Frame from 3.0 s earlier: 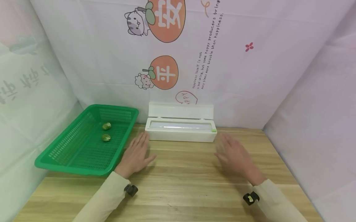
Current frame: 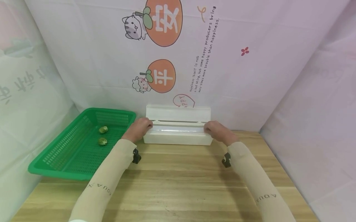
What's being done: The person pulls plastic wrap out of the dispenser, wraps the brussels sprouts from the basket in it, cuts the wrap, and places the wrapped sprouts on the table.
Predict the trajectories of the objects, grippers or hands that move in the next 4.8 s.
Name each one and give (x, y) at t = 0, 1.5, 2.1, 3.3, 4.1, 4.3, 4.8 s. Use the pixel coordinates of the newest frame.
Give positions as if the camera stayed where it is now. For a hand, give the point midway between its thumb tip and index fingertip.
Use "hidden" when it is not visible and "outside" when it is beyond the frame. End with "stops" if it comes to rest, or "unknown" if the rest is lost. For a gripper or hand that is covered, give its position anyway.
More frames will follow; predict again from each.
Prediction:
left hand: (155, 127) (154, 123) (154, 127) (152, 124) (151, 122) stops
right hand: (211, 133) (209, 123) (208, 126) (211, 123) (213, 124) (214, 124) (217, 125)

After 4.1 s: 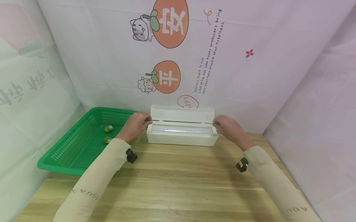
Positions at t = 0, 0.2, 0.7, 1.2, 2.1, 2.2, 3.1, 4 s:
clear plastic wrap sheet: (182, 128) (183, 128) (182, 128) (182, 129) (182, 138) (182, 140) (182, 153) (181, 157)
left hand: (155, 122) (155, 122) (154, 123) (152, 124) (146, 144) (145, 148) (145, 169) (148, 174)
right hand: (217, 125) (218, 125) (221, 126) (225, 127) (225, 148) (225, 152) (223, 171) (217, 178)

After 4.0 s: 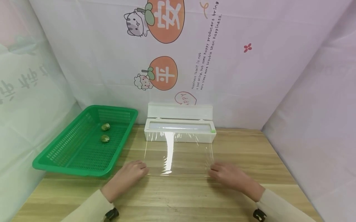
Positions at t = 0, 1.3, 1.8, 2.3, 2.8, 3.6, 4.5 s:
left hand: (146, 172) (150, 173) (150, 173) (150, 174) (150, 168) (125, 130) (111, 133)

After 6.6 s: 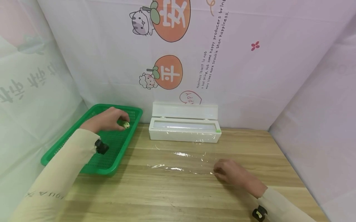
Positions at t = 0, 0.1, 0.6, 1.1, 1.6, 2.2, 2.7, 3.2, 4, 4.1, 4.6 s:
brussels sprout: (125, 125) (127, 125) (140, 126) (156, 133) (169, 142) (182, 153) (182, 159) stops
left hand: (131, 127) (133, 128) (146, 129) (162, 136) (175, 145) (188, 157) (188, 162) (189, 161) (170, 163) (166, 165) (156, 168)

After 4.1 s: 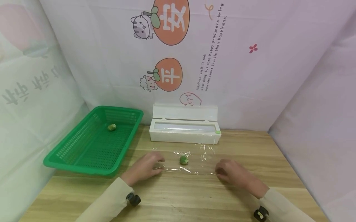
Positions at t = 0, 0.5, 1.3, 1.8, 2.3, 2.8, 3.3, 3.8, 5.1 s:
left hand: (167, 166) (156, 169) (155, 169) (155, 164) (156, 160) (157, 157) (158, 157) (174, 157) (187, 159)
right hand: (220, 174) (218, 176) (218, 174) (218, 170) (218, 165) (217, 162) (217, 163) (217, 162) (201, 155)

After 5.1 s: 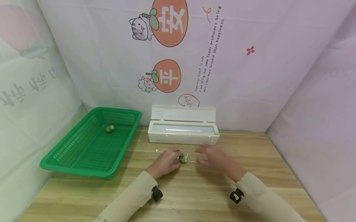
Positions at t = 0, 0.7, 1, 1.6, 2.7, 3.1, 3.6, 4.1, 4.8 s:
clear plastic wrap sheet: (183, 150) (183, 147) (183, 147) (182, 146) (183, 145) stops
brussels sprout: (182, 159) (183, 157) (183, 156) (182, 156) (183, 153) (183, 153) (182, 152) stops
left hand: (185, 160) (186, 157) (186, 156) (185, 157) (187, 155) (186, 155) (186, 153) (188, 153) (187, 151)
right hand: (200, 156) (188, 160) (187, 158) (187, 158) (188, 155) (187, 155) (187, 155) (188, 153) (188, 152)

